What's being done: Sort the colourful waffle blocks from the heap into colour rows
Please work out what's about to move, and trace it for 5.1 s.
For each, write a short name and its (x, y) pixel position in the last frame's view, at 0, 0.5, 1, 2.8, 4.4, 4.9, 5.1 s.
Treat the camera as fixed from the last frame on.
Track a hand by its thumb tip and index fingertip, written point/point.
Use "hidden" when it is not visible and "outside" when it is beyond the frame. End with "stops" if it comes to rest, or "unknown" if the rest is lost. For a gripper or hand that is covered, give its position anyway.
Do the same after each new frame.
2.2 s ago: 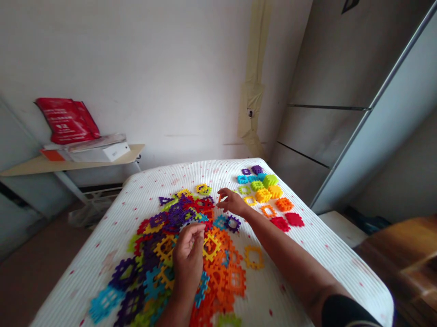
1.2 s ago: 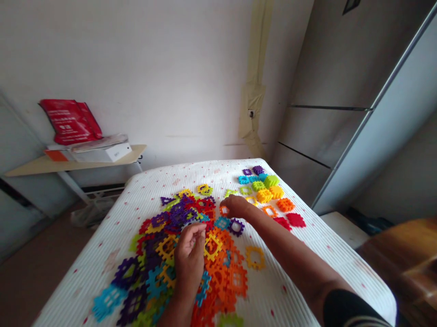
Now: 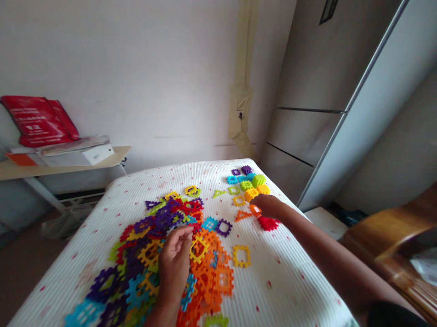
lime green smiley waffle block: (193, 191) (193, 191) (193, 191) (192, 187) (247, 175) (244, 183) (243, 184)
left hand: (191, 236)/(190, 231) (191, 235)/(190, 231) (187, 235)/(189, 231) (199, 192)/(196, 184) unknown
right hand: (263, 210)/(250, 207) (262, 208)/(257, 204) (229, 238)/(231, 244) (217, 245)/(213, 245) (247, 183)/(242, 171) (246, 187)/(241, 177) (246, 189)/(242, 179)

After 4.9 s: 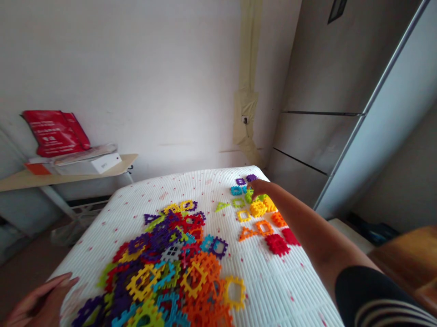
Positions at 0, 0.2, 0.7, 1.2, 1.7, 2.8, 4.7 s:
purple window waffle block: hidden hidden hidden hidden (156, 237) (148, 242) (237, 180)
right hand: (251, 199)/(247, 188) (252, 201)/(247, 190) (231, 210)/(225, 200) (214, 236)/(214, 242) (214, 237)/(214, 240) (213, 235)/(211, 237) (241, 184)/(236, 178)

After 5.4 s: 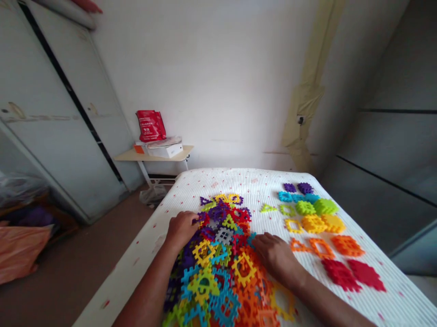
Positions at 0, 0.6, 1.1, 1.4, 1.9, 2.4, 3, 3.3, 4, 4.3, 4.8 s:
purple window waffle block: (195, 221) (194, 220) (219, 216) (219, 217) (282, 179) (288, 184) stops
left hand: (197, 224)/(200, 220) (195, 219)/(199, 219) (214, 219)/(212, 217) (220, 224)/(219, 221) (222, 235)/(223, 227) (223, 236)/(223, 227) (223, 237)/(224, 227) (218, 231)/(222, 225) (212, 222)/(218, 218) (212, 223)/(214, 221) (211, 223)/(213, 222)
right hand: (256, 247)/(255, 251) (253, 249)/(255, 252) (231, 233)/(228, 212) (225, 229)/(220, 211) (285, 186)/(280, 177) (291, 191)/(289, 183) (283, 187)/(276, 178) (261, 226)/(255, 224) (255, 237)/(254, 239) stops

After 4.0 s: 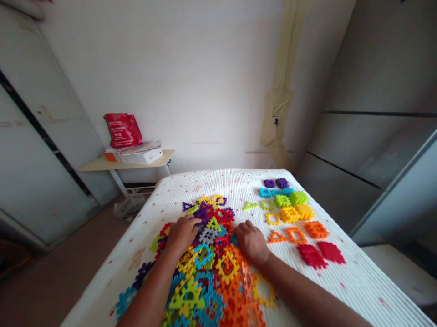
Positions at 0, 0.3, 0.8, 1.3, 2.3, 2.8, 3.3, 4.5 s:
purple open-centre waffle block: hidden hidden (195, 227) (197, 221) (236, 186) (253, 179) (253, 183) (253, 183)
purple open-centre waffle block: (247, 239) (247, 239) (247, 239) (247, 239) (247, 239) (247, 239) (247, 239) (231, 230)
left hand: (194, 227)/(201, 222) (194, 228)/(197, 225) (193, 228)/(195, 226) (196, 227)/(195, 224) (206, 234)/(208, 226) stops
right hand: (238, 235)/(237, 238) (238, 235)/(237, 238) (238, 236)/(237, 237) (238, 233)/(237, 237) (240, 196)/(236, 184) (260, 185)/(254, 178) (256, 184)/(249, 176) (237, 241)/(231, 224)

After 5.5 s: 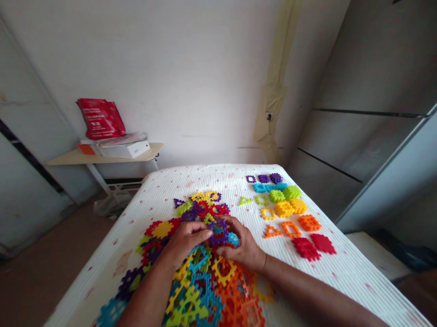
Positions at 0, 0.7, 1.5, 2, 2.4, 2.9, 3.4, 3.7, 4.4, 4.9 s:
purple open-centre waffle block: (218, 233) (216, 235) (250, 175) (248, 178) (250, 178) (250, 178) (250, 178) (250, 178) hidden hidden
purple open-centre waffle block: hidden hidden hidden hidden (224, 210) (226, 206) (239, 187) (251, 168) (249, 176) (248, 177)
left hand: (211, 232)/(209, 240) (213, 230)/(209, 240) (208, 233)/(208, 224) stops
right hand: (218, 251)/(220, 220) (216, 248)/(209, 223) (253, 181)/(249, 173) (249, 182)/(249, 177) (235, 200)/(226, 191) (231, 210)/(223, 200) (244, 190)/(238, 181) (255, 174)/(251, 166) (254, 182)/(248, 174) (250, 181)/(243, 173)

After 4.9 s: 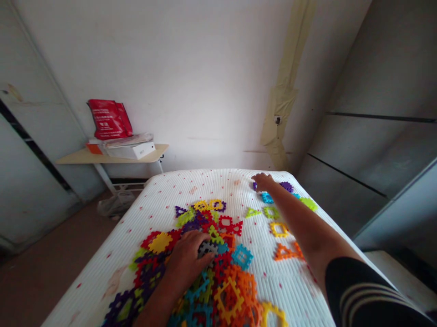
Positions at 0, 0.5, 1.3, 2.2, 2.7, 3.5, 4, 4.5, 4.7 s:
purple open-centre waffle block: (221, 206) (220, 204) (214, 239) (206, 242) (258, 179) (256, 184) (256, 184) (257, 185) hidden
left hand: (211, 253)/(210, 240) (209, 253)/(211, 241) (201, 237)/(205, 241) (203, 237)/(198, 249) (204, 239)/(204, 246) stops
right hand: (258, 190)/(251, 181) (221, 213)/(222, 202) (222, 227)/(215, 242) (209, 253)/(205, 227) (259, 186)/(256, 176) (260, 193)/(256, 183) (262, 194)/(257, 183) (262, 194)/(257, 183) (257, 189)/(250, 179)

